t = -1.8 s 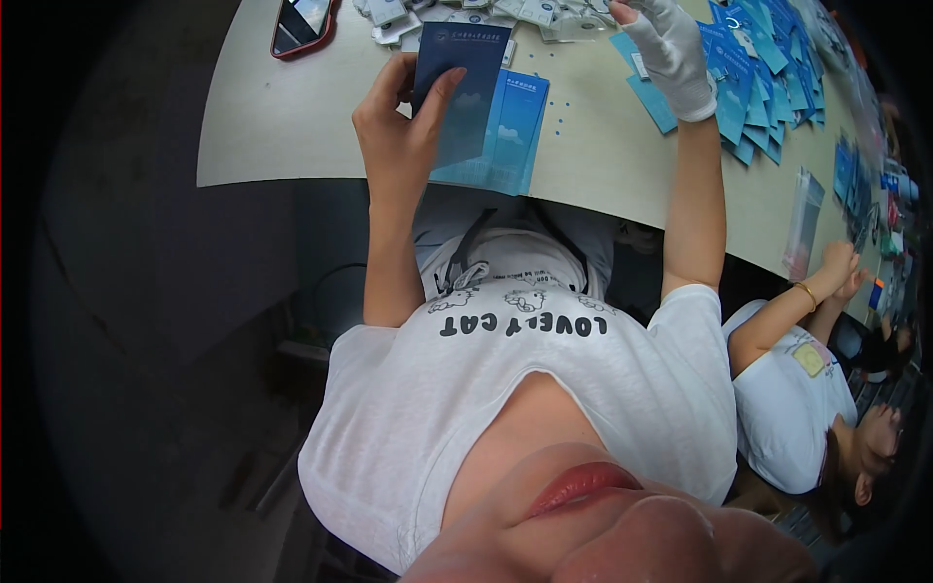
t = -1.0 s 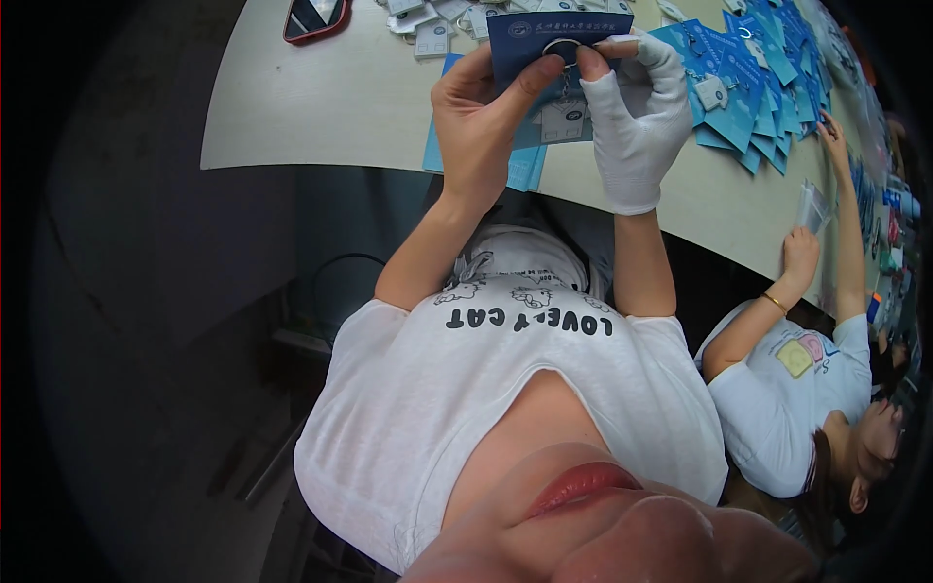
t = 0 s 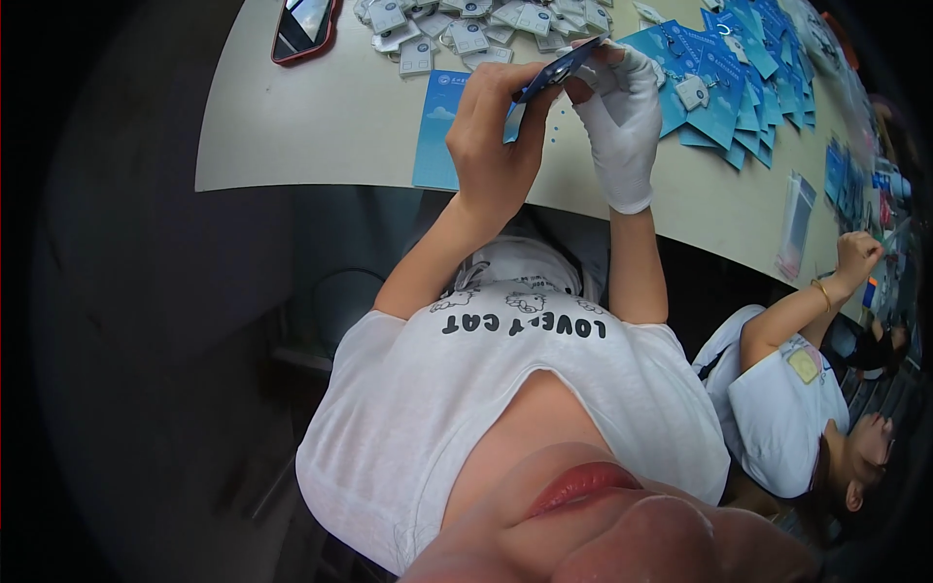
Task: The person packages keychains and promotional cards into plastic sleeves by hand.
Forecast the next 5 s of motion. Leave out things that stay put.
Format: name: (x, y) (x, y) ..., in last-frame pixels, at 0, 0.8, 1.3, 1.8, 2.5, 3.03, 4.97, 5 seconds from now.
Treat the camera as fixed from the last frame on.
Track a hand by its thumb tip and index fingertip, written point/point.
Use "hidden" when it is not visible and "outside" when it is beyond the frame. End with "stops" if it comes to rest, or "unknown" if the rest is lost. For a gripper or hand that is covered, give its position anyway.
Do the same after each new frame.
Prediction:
blue backing card: (554, 73) (703, 82) (753, 81) (769, 70) (735, 80) stops
white T-shirt keychain: hidden (688, 100) (734, 81) (750, 73) (715, 85) stops
pile of blue cards with keychains: (732, 76) (726, 84) (754, 66) (764, 54) (753, 57) stops
blue backing card: (440, 131) (440, 131) (440, 131) (440, 131) (440, 131) (472, 144) (581, 81) (584, 81)
white T-shirt keychain: hidden hidden hidden hidden hidden (534, 27) (570, 121) (572, 122)
left hand: (546, 91)/(540, 72) (657, 139)/(687, 82) (729, 107)/(744, 59) (750, 98)/(758, 46) (547, 71)/(558, 31) (474, 121)/(430, 92) (596, 71)/(595, 55) (599, 71)/(597, 55)
right hand: (570, 84)/(597, 47) (733, 92)/(772, 93) (760, 100)/(779, 103) (755, 86)/(778, 81) (756, 81)/(767, 69) (546, 29)/(549, 8) (613, 70)/(625, 61) (614, 69)/(631, 58)

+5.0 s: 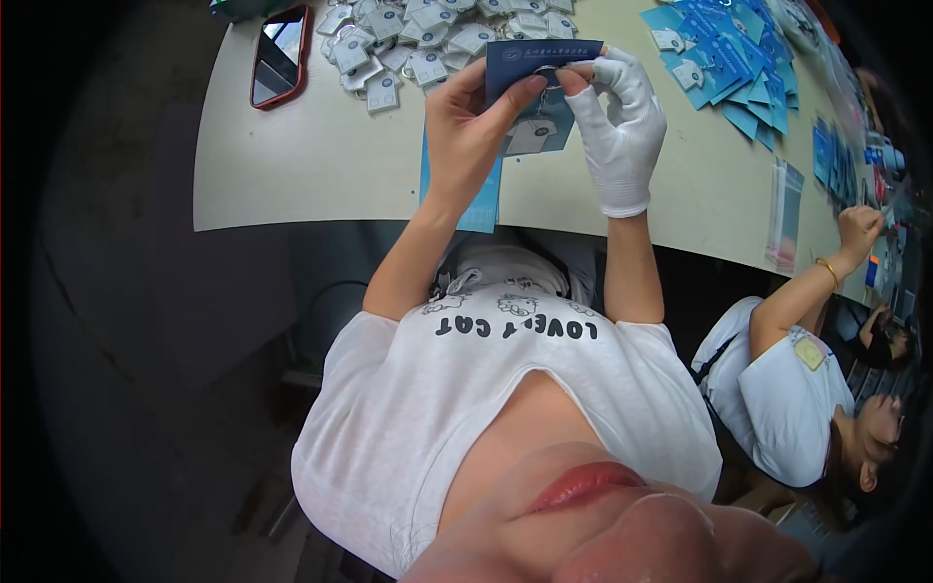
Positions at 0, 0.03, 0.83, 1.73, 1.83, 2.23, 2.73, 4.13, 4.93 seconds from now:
blue backing card: (536, 95) (538, 95) (709, 97) (602, 78) stops
white T-shirt keychain: (531, 136) (533, 136) hidden (638, 125) stops
blue backing card: (469, 204) (469, 204) (469, 204) (491, 154) (493, 152) (491, 149) (468, 156) (477, 52) (490, 48)
white T-shirt keychain: hidden hidden hidden hidden hidden hidden hidden (525, 70) (491, 121)
left hand: (538, 87)/(538, 70) (540, 87)/(540, 70) (483, 153)/(435, 108) (452, 149)/(411, 110) (461, 158)/(414, 108) (463, 161)/(405, 104) (427, 146)/(374, 108) (465, 90)/(449, 71) (462, 77)/(460, 66)
right hand: (558, 82)/(571, 71) (559, 81)/(575, 67) (720, 71)/(733, 57) (499, 62)/(508, 42) (495, 60)/(513, 41) (496, 53)/(512, 39) (502, 43)/(522, 33) (488, 72)/(498, 61) (483, 70)/(495, 54)

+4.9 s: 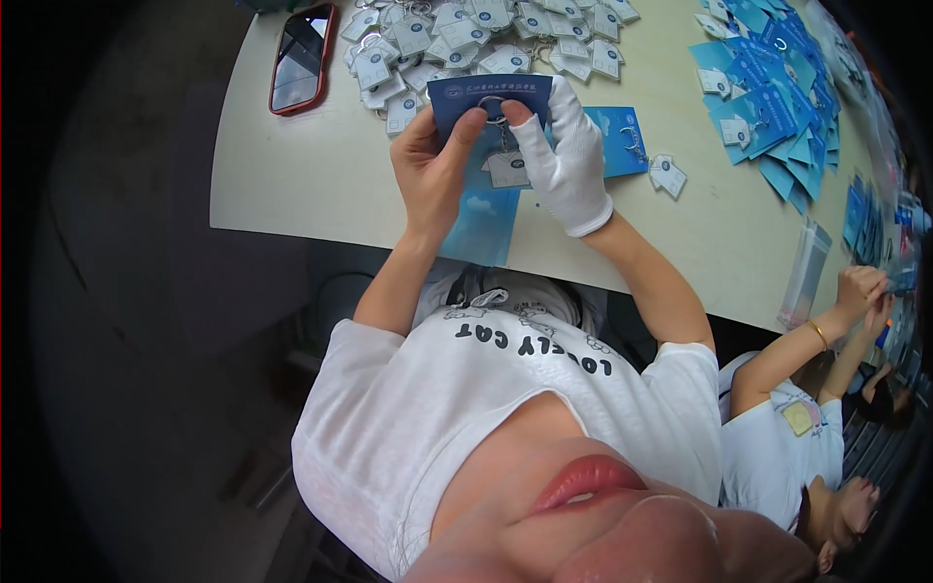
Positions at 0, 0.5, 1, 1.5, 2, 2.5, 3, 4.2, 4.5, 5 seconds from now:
blue backing card: (614, 141) (614, 141) (614, 141) (614, 141) (714, 211) (776, 162) (711, 53) (715, 143) (718, 145) (712, 156)
white T-shirt keychain: (668, 176) (668, 176) (668, 176) (668, 176) (712, 150) (763, 119) (624, 67) (659, 134) (666, 151) hidden
blue backing card: (493, 128) (497, 131) (714, 122) (596, 238) (542, 328) (645, 268) (679, 229) (711, 168) (746, 192) (706, 171)
white T-shirt keychain: (507, 168) (515, 178) (739, 169) (602, 276) (610, 289) (618, 304) (657, 256) (692, 201) (718, 222) (686, 202)
left hand: (479, 115)/(479, 100) (479, 116)/(463, 91) (526, 178)/(523, 139) (645, 150)/(642, 147) (696, 198)/(697, 178) (712, 113)/(746, 124) (668, 51)/(696, 43) (688, 113)/(696, 111) (697, 109)/(700, 104) (699, 142)/(702, 135)
right hand: (503, 110)/(519, 90) (519, 109)/(528, 76) (748, 88)/(738, 56) (610, 240)/(625, 228) (574, 322)/(572, 319) (650, 270)/(675, 273) (693, 231)/(710, 223) (743, 166)/(750, 154) (775, 203)/(782, 189) (741, 166)/(748, 155)

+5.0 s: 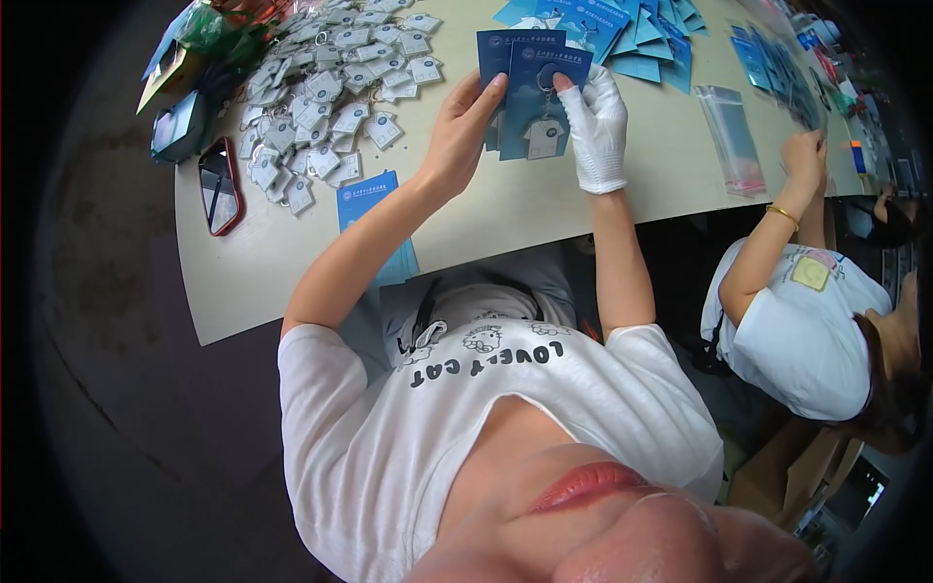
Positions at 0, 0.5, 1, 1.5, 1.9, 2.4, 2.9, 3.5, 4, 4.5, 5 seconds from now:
blue backing card: (503, 80) outside hidden hidden hidden hidden hidden hidden hidden hidden hidden
blue backing card: (542, 99) outside hidden hidden hidden hidden hidden hidden hidden hidden hidden
blue backing card: (375, 226) (375, 226) (366, 234) (320, 229) (357, 167) (382, 162) (395, 172) (498, 103) (574, 66) stops
white T-shirt keychain: hidden hidden hidden (396, 100) (375, 203) (387, 197) (407, 210) (455, 119) (496, 54) stops
blue backing card: hidden hidden hidden (323, 256) (323, 256) (323, 256) (323, 256) (383, 225) (313, 212) (292, 204) (344, 178)
white T-shirt keychain: hidden hidden hidden hidden hidden hidden hidden (383, 129) (383, 133) (378, 137) (367, 200)
left hand: (502, 79)/(511, 73) (378, 227)/(321, 214) (387, 224)/(331, 211) (336, 205)/(319, 198) (368, 167)/(358, 155) (370, 161)/(368, 146) (376, 167)/(370, 148) (394, 216)/(341, 203) (297, 202)/(294, 194) (267, 209)/(273, 193) (342, 170)/(340, 160)
right hand: (566, 73)/(573, 61) outside (387, 95)/(370, 72) (411, 91)/(410, 76) (396, 149)/(403, 138) (395, 153)/(405, 126) (394, 150)/(414, 95) (484, 49)/(486, 25) (396, 108)/(395, 92) (395, 105)/(389, 96) (364, 149)/(363, 130)

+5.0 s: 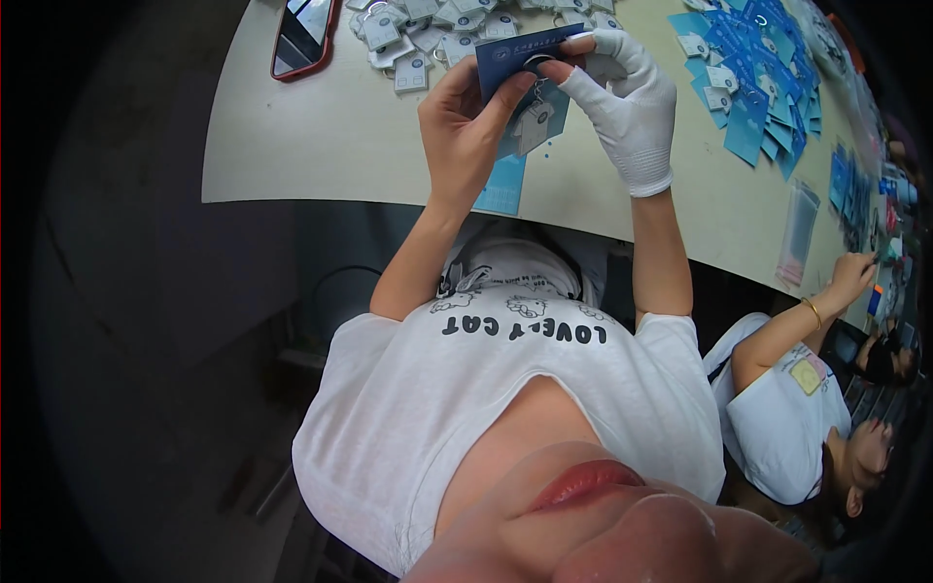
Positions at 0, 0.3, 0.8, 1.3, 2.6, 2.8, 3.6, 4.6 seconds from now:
blue backing card: (525, 87) (543, 91) (535, 90) (662, 107) (716, 125) stops
white T-shirt keychain: (532, 125) (545, 132) (529, 132) (617, 110) (690, 70) stops
blue backing card: (503, 182) (503, 182) (503, 182) (503, 182) (500, 155) (519, 157) (549, 47) (567, 94)
white T-shirt keychain: hidden hidden hidden hidden (605, 58) (594, 83) (565, 118) (537, 171)
left hand: (523, 77)/(521, 64) (527, 77)/(531, 65) (518, 69)/(520, 48) (526, 124)/(479, 78) (500, 218)/(468, 146) (489, 214)/(479, 141) (495, 109)/(521, 56) (549, 85)/(547, 77)
right hand: (551, 69)/(561, 50) (564, 58)/(594, 40) (559, 58)/(564, 39) (678, 86)/(687, 68) (618, 65)/(622, 62) (643, 50)/(637, 37) (599, 104)/(591, 102) (585, 140)/(595, 121)

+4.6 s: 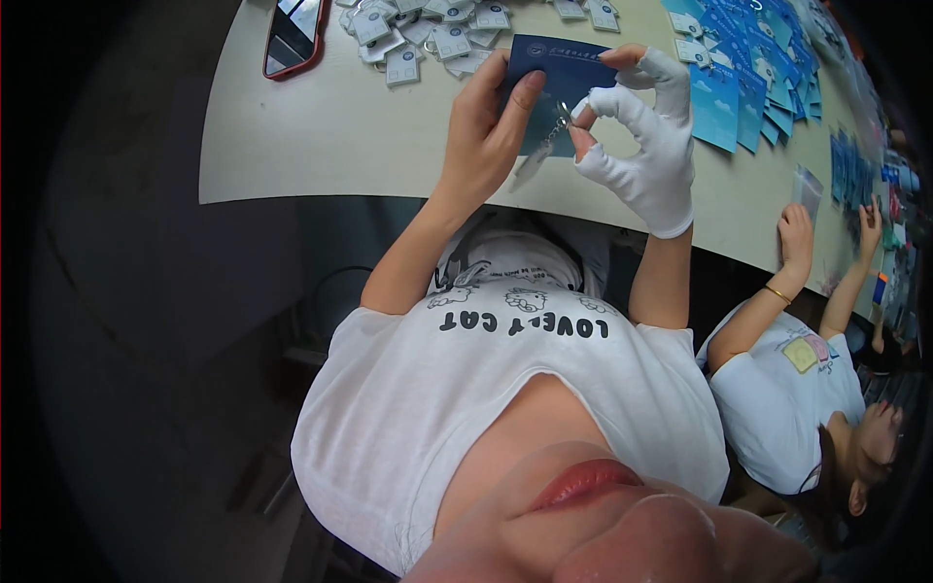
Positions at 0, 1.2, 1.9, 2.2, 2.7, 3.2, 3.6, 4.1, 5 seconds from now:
blue backing card: (557, 93) (605, 101) (752, 87) (745, 90) stops
white T-shirt keychain: (529, 168) (573, 138) (737, 91) stops
pile of white T-shirt keychains: (430, 26) (430, 26) (430, 26) (430, 26) (430, 26) (430, 26) (430, 26) (430, 26) (431, 49)
left hand: (538, 79)/(536, 69) (559, 105)/(543, 63) (522, 229)/(532, 243) (495, 199)/(524, 212) (476, 183)/(519, 200) (474, 183)/(518, 201) (476, 185)/(520, 201) (490, 240)/(496, 263) (456, 84)/(466, 48)
right hand: (578, 136)/(588, 118) (622, 79)/(658, 51) (771, 65)/(777, 57) (662, 69)/(653, 48) (511, 29)/(493, 33) (530, 40)/(515, 29) (509, 51)/(488, 40) (510, 60)/(489, 51) (519, 62)/(495, 50)

